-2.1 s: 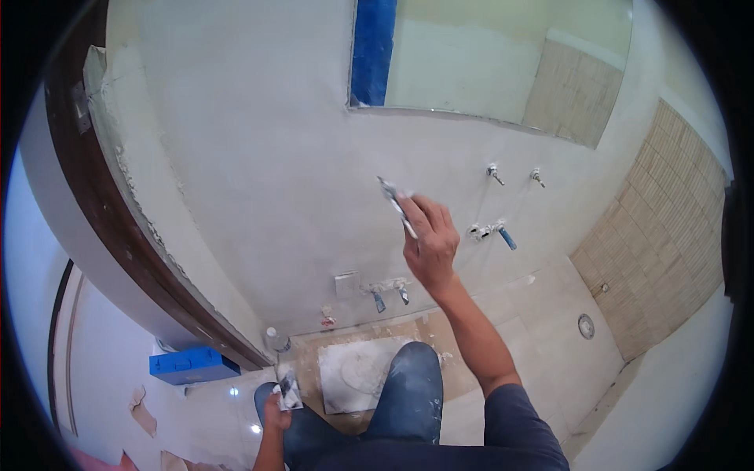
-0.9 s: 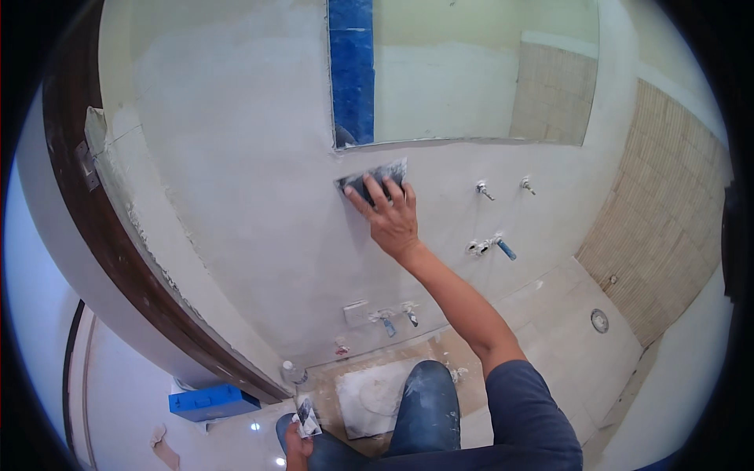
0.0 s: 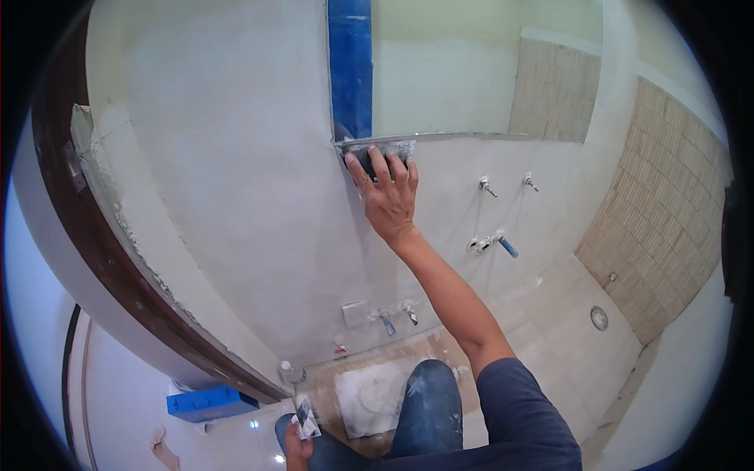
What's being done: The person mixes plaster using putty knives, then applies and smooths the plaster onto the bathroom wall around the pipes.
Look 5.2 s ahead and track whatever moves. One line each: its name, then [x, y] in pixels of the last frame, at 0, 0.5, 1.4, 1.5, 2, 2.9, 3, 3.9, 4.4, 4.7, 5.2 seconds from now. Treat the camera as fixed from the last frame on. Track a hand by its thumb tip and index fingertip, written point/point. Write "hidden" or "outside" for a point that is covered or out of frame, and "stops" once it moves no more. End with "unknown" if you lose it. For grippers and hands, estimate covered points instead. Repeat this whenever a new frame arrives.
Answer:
wide metal putty knife: [376, 160] [392, 166] [370, 161] [369, 162] [351, 189] [345, 166] [343, 173] [369, 212] [425, 163] [396, 227] [401, 162]
right hand: [366, 175]/[350, 155] [385, 184]/[366, 162] [368, 180]/[347, 158] [364, 180]/[342, 157] [350, 206]/[327, 182] [341, 186]/[323, 156] [343, 192]/[325, 164] [378, 223]/[355, 204] [430, 180]/[414, 146] [404, 233]/[387, 213] [405, 177]/[389, 153]

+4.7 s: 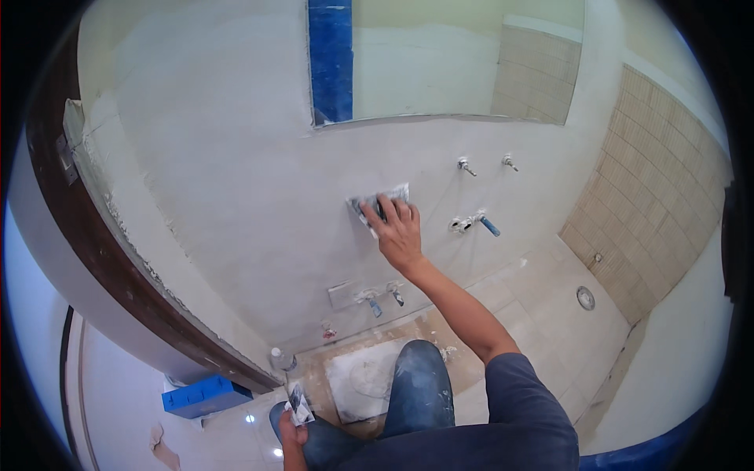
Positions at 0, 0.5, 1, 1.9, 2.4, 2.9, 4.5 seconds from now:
wide metal putty knife: [379, 206] [383, 142] [410, 180] [438, 159] [433, 173] [440, 132] [459, 170]
right hand: [387, 213]/[370, 193] [387, 158]/[371, 134] [409, 196]/[395, 175] [439, 176]/[428, 151] [444, 185]/[429, 161] [440, 150]/[427, 126] [473, 178]/[452, 158]

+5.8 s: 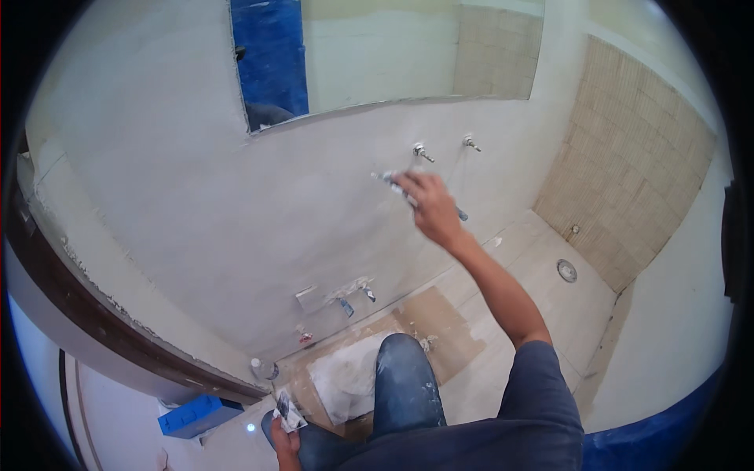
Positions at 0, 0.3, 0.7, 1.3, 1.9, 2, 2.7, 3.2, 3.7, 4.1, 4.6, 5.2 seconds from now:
wide metal putty knife: [398, 188] [351, 320] [320, 367] [333, 386] [402, 254] [409, 233] [408, 236] [413, 216] [379, 195] [416, 213] [395, 198] [412, 171]
putty knife loaded with plaster: [289, 412] [299, 381] [294, 377] [311, 385] [272, 417] [270, 424] [277, 426] stops
left hand: [279, 412]/[281, 406] [287, 386]/[289, 377] [282, 381]/[285, 370] [295, 376]/[301, 366] [258, 415]/[263, 407] [259, 421]/[264, 414] [266, 427]/[267, 420] stops
right hand: [416, 200]/[396, 178] [350, 329]/[331, 307] [353, 376]/[319, 371] [367, 388]/[335, 403] [402, 257]/[396, 249] [413, 234]/[407, 228] [410, 231]/[409, 228] [420, 208]/[416, 212] [386, 204]/[397, 195] [420, 200]/[416, 202] [404, 209]/[403, 185] [413, 184]/[410, 160]

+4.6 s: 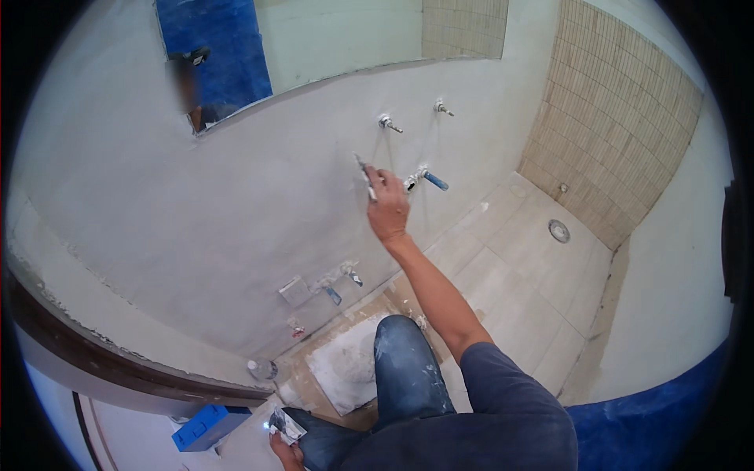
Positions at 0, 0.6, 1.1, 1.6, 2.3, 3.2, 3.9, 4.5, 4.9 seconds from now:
wide metal putty knife: [365, 177] [380, 146] [375, 141] [336, 196] [355, 188] [391, 198] [327, 194] [348, 169] [390, 194]
right hand: [377, 187]/[372, 162] [384, 160]/[377, 134] [376, 159]/[383, 134] [353, 199]/[343, 175] [366, 195]/[361, 169] [385, 197]/[391, 191] [341, 202]/[352, 182] [342, 185]/[355, 167] [380, 197]/[388, 190]

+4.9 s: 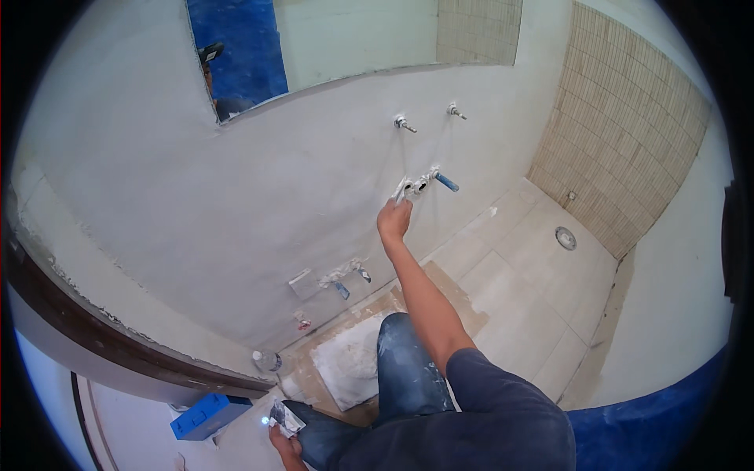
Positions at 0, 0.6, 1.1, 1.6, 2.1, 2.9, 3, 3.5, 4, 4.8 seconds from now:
wide metal putty knife: [398, 194] [372, 183] [387, 212] [296, 196] [386, 158] [397, 188] [391, 181] [366, 210] [314, 229] [375, 222]
right hand: [389, 196]/[397, 190] [364, 201]/[376, 176] [382, 211]/[386, 210] [303, 207]/[308, 182] [388, 175]/[390, 149] [398, 173]/[399, 178] [387, 169]/[395, 172] [361, 211]/[370, 196] [322, 238]/[326, 214] [367, 222]/[376, 209]

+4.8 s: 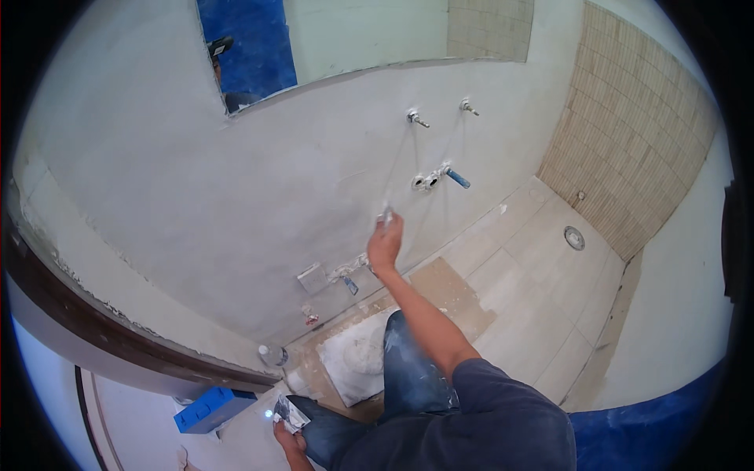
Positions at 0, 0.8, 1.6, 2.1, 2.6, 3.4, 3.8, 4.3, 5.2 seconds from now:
wide metal putty knife: [385, 217] [310, 224] [411, 164] [382, 177] [311, 215] [352, 201] [340, 135] [366, 111] [419, 164]
right hand: [378, 216]/[387, 203] [323, 237]/[320, 209] [404, 166]/[414, 153] [382, 186]/[383, 162] [324, 225]/[312, 200] [355, 203]/[355, 178] [349, 155]/[345, 124] [382, 128]/[359, 105] [407, 164]/[418, 153]

